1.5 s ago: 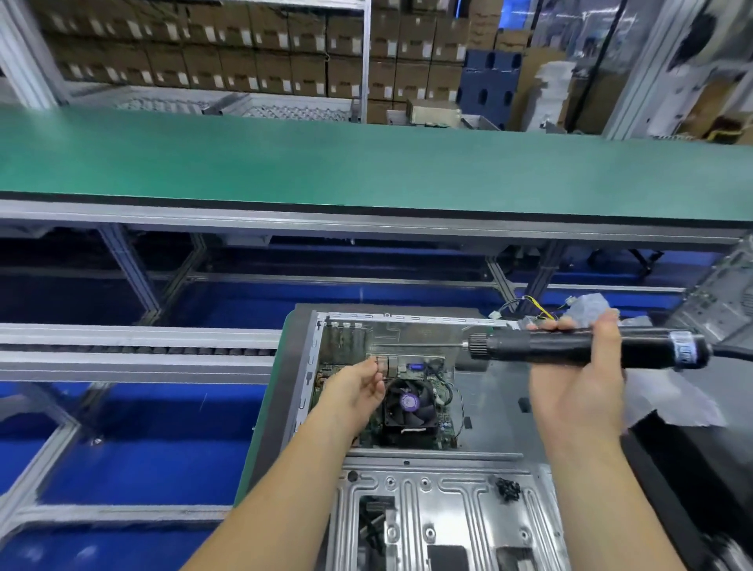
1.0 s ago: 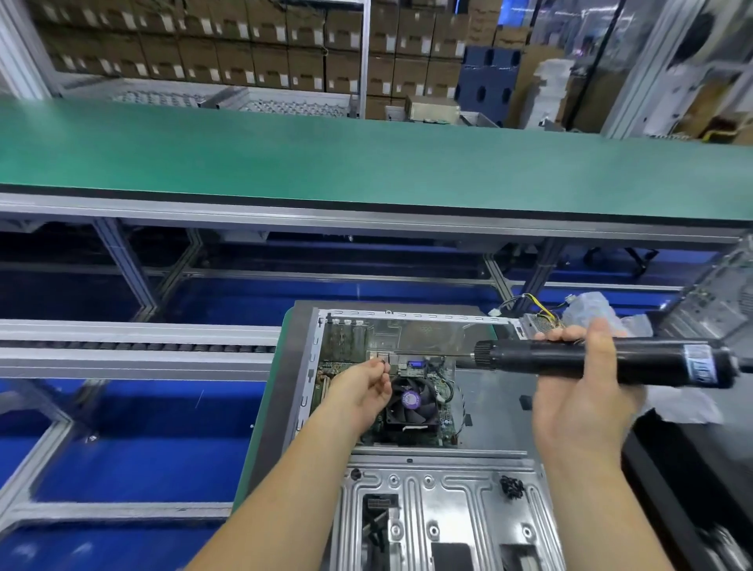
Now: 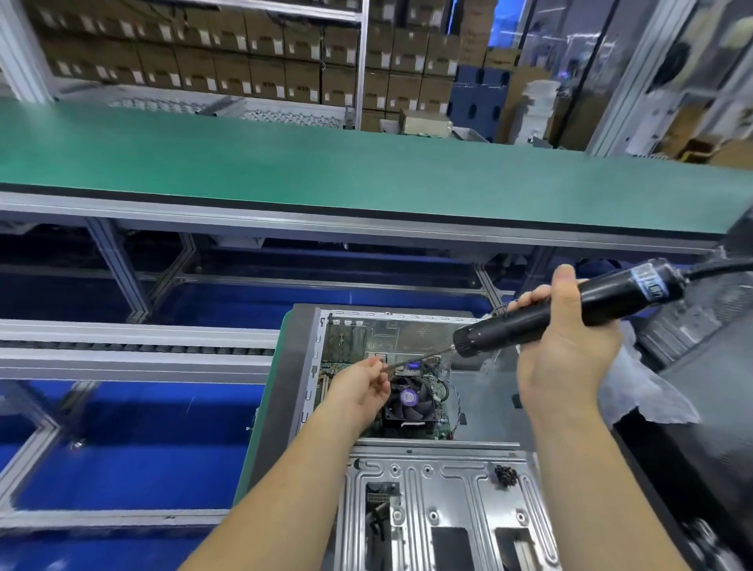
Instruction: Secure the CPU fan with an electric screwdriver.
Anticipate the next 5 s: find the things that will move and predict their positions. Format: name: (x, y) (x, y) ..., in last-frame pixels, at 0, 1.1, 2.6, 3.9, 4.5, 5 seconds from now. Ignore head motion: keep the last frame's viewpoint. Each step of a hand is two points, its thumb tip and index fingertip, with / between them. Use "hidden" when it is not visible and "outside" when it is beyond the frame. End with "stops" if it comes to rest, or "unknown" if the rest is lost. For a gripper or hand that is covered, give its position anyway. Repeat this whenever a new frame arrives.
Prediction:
black corded electric screwdriver: (565, 311) (540, 295) (401, 268) (364, 274) (359, 279) (359, 283)
left hand: (381, 374)/(385, 364) (379, 374)/(382, 365) (346, 373)/(350, 359) (350, 383)/(359, 381) stops
right hand: (557, 267)/(561, 286) (527, 256)/(538, 274) (364, 266)/(382, 269) (333, 270)/(353, 266) (327, 279)/(347, 279) (327, 287)/(344, 288)

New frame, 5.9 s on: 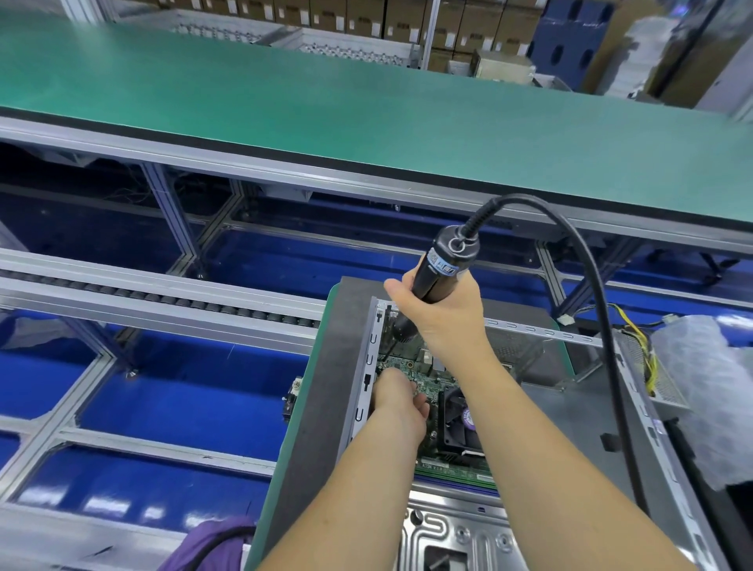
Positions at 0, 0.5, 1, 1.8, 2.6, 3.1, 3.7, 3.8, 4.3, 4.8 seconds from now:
black corded electric screwdriver: (432, 283) (414, 271) (411, 264) (433, 269) (577, 271) outside outside outside (705, 544) hidden
left hand: (404, 388)/(414, 382) (406, 390)/(415, 380) (407, 389)/(414, 380) (409, 391)/(420, 382) (405, 375)/(428, 372) (673, 397)/(668, 411) outside outside (691, 472)/(651, 470) (669, 466)/(649, 458)
right hand: (389, 288)/(412, 291) (377, 278)/(396, 284) (369, 274)/(392, 278) (394, 266)/(414, 281) (544, 238)/(559, 253) outside outside outside (674, 538)/(697, 565) (632, 535)/(635, 550)

